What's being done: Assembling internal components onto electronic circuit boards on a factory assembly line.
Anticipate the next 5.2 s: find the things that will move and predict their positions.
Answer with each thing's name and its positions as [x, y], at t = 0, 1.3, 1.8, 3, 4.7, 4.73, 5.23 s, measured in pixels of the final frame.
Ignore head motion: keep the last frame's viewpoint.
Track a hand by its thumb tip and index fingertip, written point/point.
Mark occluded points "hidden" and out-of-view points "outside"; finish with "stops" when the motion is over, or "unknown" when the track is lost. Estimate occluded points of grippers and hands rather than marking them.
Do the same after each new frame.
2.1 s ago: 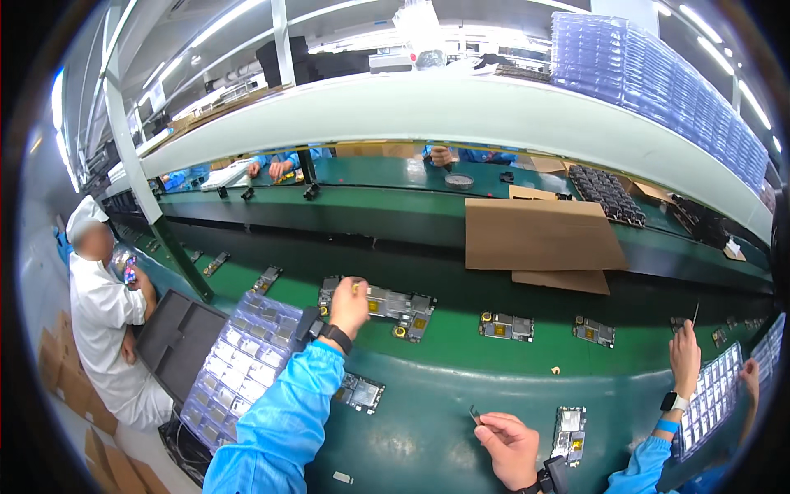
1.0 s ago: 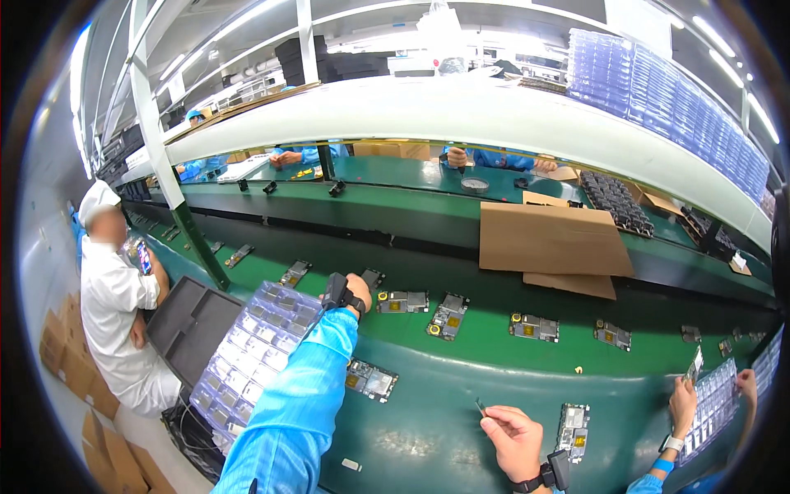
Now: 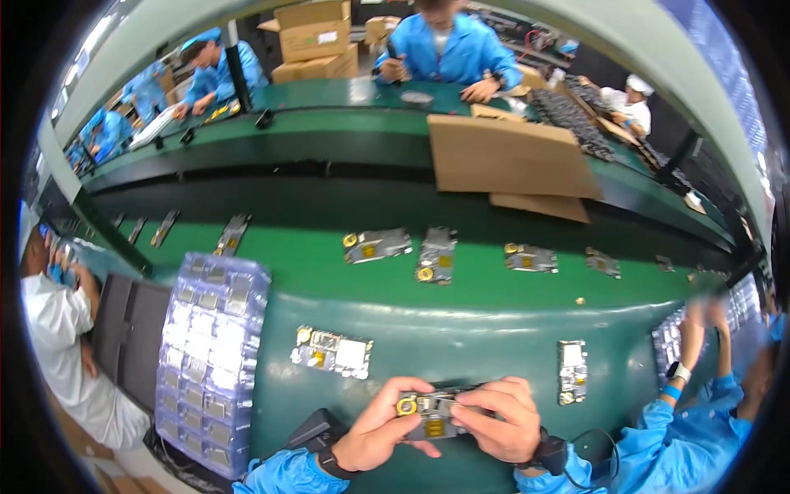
circuit board with yellow ring: [431, 414] [429, 423] [428, 422] [403, 373] [409, 251] stops
circuit board with yellow ring: [332, 352] [332, 352] [332, 352] [332, 352] [436, 387] [446, 387] [444, 405]
small metal shield cover: [444, 398] [433, 415] [432, 413] [406, 365] hidden hidden hidden
small metal shield cover: hidden hidden hidden hidden [469, 393] [475, 390] [448, 393]
left hand: [419, 416]/[428, 384] [422, 423]/[424, 409] [422, 423]/[421, 410] [395, 377]/[383, 357] [407, 383]/[401, 374] [416, 388]/[412, 380] [429, 403]/[421, 393]
right hand: [460, 422]/[454, 410] [448, 434]/[443, 425] [447, 432]/[442, 422] [408, 375]/[415, 361] [480, 403]/[473, 392] [482, 402]/[478, 391] [466, 414]/[459, 400]

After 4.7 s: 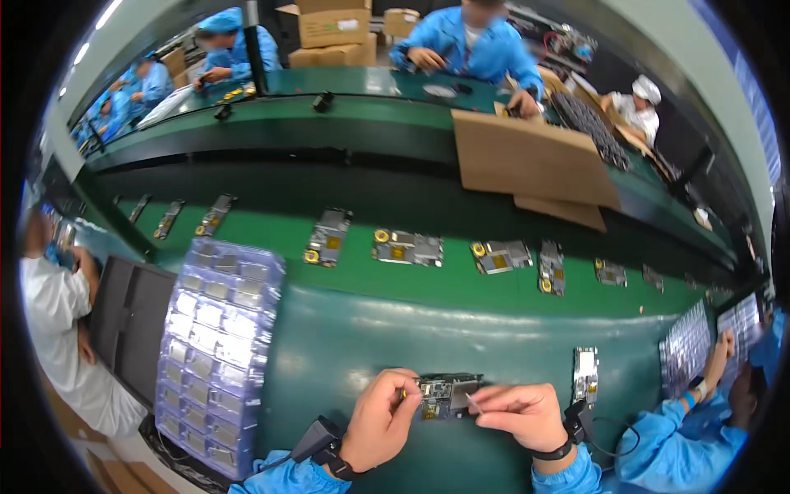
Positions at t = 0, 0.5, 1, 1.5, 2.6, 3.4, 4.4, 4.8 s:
circuit board with yellow ring: [443, 396] [438, 418] [425, 420] [409, 420] [380, 418] [380, 423] [395, 417] [366, 266]
small metal shield cover: [473, 403] [445, 403] [432, 404] [418, 404] [373, 401] [367, 404] [378, 403] hidden
left hand: [411, 395]/[408, 386] [424, 412]/[416, 401] [409, 414]/[401, 406] [396, 412]/[394, 389] [360, 406]/[358, 392] [360, 408]/[351, 377] [363, 403]/[358, 371] [319, 338]/[303, 312]
right hand: [480, 416]/[476, 404] [461, 426]/[455, 412] [447, 425]/[442, 413] [436, 425]/[429, 414] [395, 422]/[383, 411] [376, 413]/[377, 404] [384, 419]/[391, 397] [353, 299]/[347, 254]

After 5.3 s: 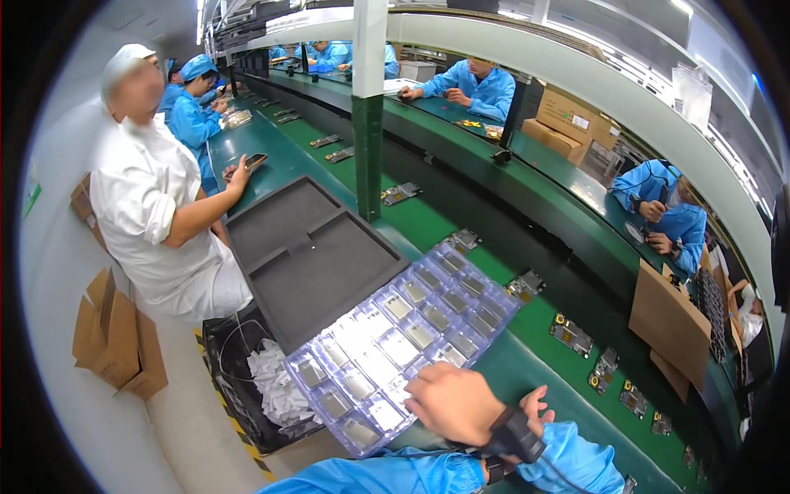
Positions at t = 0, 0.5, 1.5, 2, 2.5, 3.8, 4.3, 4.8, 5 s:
circuit board with yellow ring: [525, 288] [525, 288] [525, 288] [525, 288] [586, 368] [569, 474] [557, 478] [543, 480] [539, 480]
small metal shield cover: hidden hidden [544, 452] [562, 451] [584, 454] [565, 475] [563, 474] [557, 474] [556, 472]
left hand: [554, 411]/[541, 384] [562, 427]/[566, 403] [541, 448]/[541, 446] [576, 347]/[568, 337] [558, 372]/[561, 347] [556, 470]/[567, 462] [555, 475]/[563, 464] [549, 473]/[550, 462] [546, 472]/[549, 461]
right hand: [412, 404]/[419, 394] [499, 323]/[509, 321] [551, 469]/[558, 460] [559, 462]/[564, 453] [577, 469]/[590, 460] [561, 491]/[570, 481] stops

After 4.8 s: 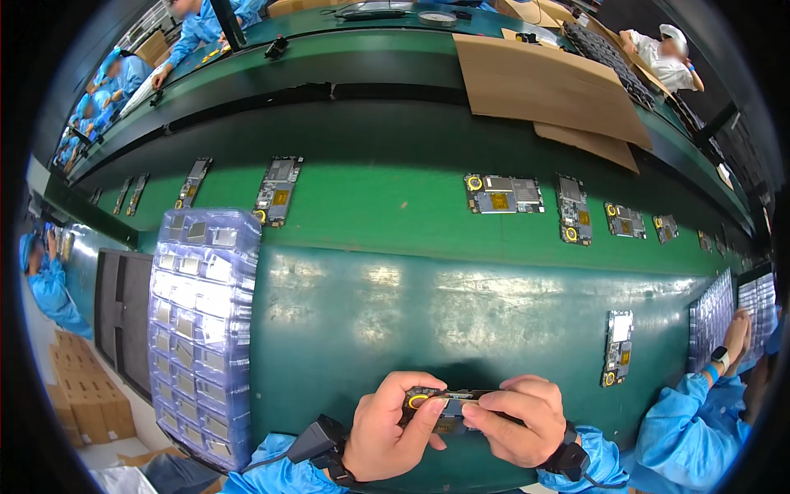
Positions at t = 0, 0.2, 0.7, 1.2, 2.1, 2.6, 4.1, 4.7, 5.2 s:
circuit board with yellow ring: [447, 409] [444, 407] hidden hidden [492, 183] stops
circuit board with yellow ring: [278, 190] [278, 190] [278, 190] [278, 190] [278, 190] [278, 190] [501, 413] [492, 418] [489, 417]
left hand: [440, 403]/[436, 383] [438, 402]/[435, 382] [441, 402]/[437, 387] [420, 363]/[408, 326] [480, 307]/[463, 272] [453, 327]/[429, 281] [461, 403]/[477, 369] [460, 416]/[475, 383] [460, 417]/[473, 385]
right hand: [473, 418]/[467, 412] [476, 416]/[471, 409] [470, 408]/[473, 392] [450, 379]/[455, 354] [224, 392]/[219, 386] [241, 436]/[244, 430] [508, 412]/[514, 406] [503, 416]/[507, 411] [503, 416]/[505, 412]

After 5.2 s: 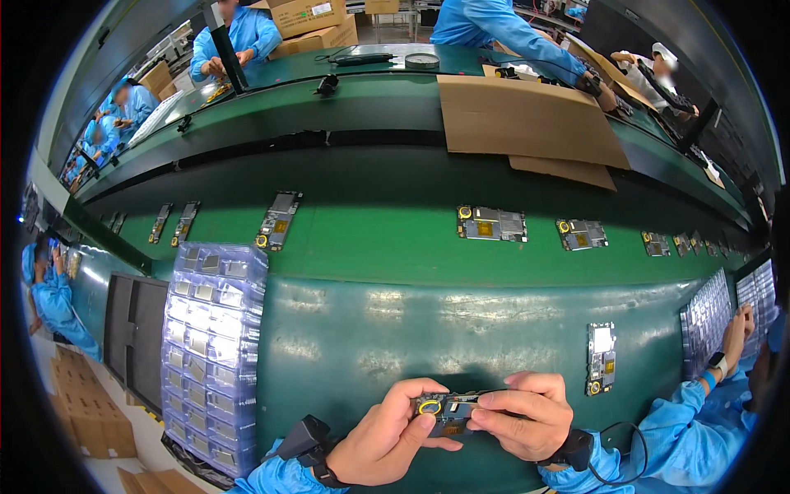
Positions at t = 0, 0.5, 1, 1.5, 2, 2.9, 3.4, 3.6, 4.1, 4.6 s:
circuit board with yellow ring: [451, 414] [442, 414] [447, 410] [455, 411] [466, 397] [473, 218] stops
circuit board with yellow ring: [279, 220] [279, 220] [279, 220] [279, 220] [279, 220] [279, 220] [279, 220] [279, 220] [279, 220] [448, 378]
small metal shield cover: hidden hidden hidden hidden hidden hidden hidden [251, 448] [477, 388] [484, 385]
left hand: [431, 418]/[443, 391] [434, 410]/[426, 390] [436, 406]/[431, 382] [437, 392]/[439, 376] [448, 396]/[445, 374] [461, 317]/[443, 283] [449, 325]/[428, 293] [430, 321]/[412, 292] [384, 245]/[344, 230] [401, 353]/[394, 323]
right hand: [475, 421]/[472, 414] [466, 420]/[464, 413] [463, 413]/[461, 401] [463, 405]/[469, 365] [460, 403]/[470, 375] [241, 438]/[238, 429] [230, 456]/[220, 451] [258, 456]/[247, 444] [472, 400]/[468, 385] [489, 402]/[488, 392]

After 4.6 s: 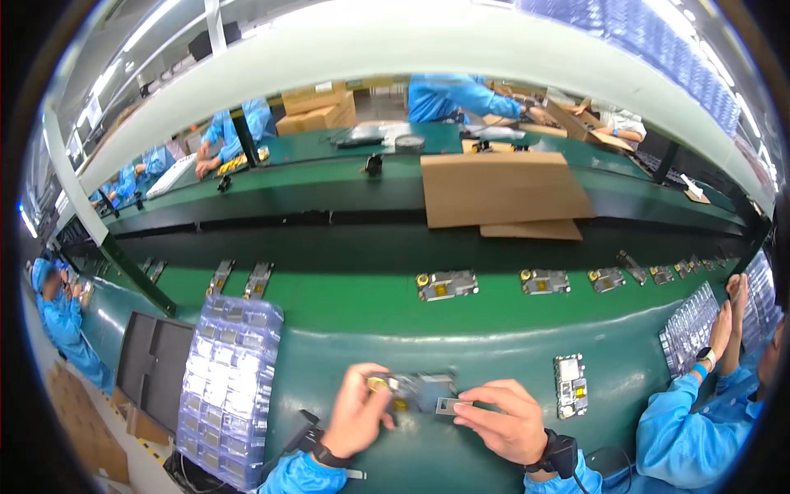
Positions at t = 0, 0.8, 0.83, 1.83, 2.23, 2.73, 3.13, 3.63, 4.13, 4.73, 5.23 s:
circuit board with yellow ring: [413, 391] [421, 428] [421, 429] [423, 436] [420, 437] [427, 436] [428, 427] [427, 390] [445, 337] [459, 285] [459, 285]
small metal shield cover: [452, 406] [436, 420] [436, 420] [426, 421] [424, 421] [425, 418] [420, 416] hidden hidden hidden hidden
left hand: [386, 386]/[381, 363] [416, 434]/[417, 408] [416, 434]/[417, 409] [412, 431]/[408, 413] [409, 430]/[402, 413] [408, 426]/[401, 406] [410, 421]/[405, 406] [385, 381]/[391, 375] [416, 362]/[393, 345] [403, 372]/[388, 355] [335, 359]/[354, 343]
right hand: [458, 422]/[453, 410] [444, 442]/[439, 430] [444, 443]/[438, 431] [436, 445]/[432, 431] [429, 446]/[427, 430] [432, 434]/[439, 413] [430, 426]/[436, 418] [418, 390]/[426, 373] [326, 279]/[325, 266] [254, 317]/[257, 309] [317, 337]/[325, 328]

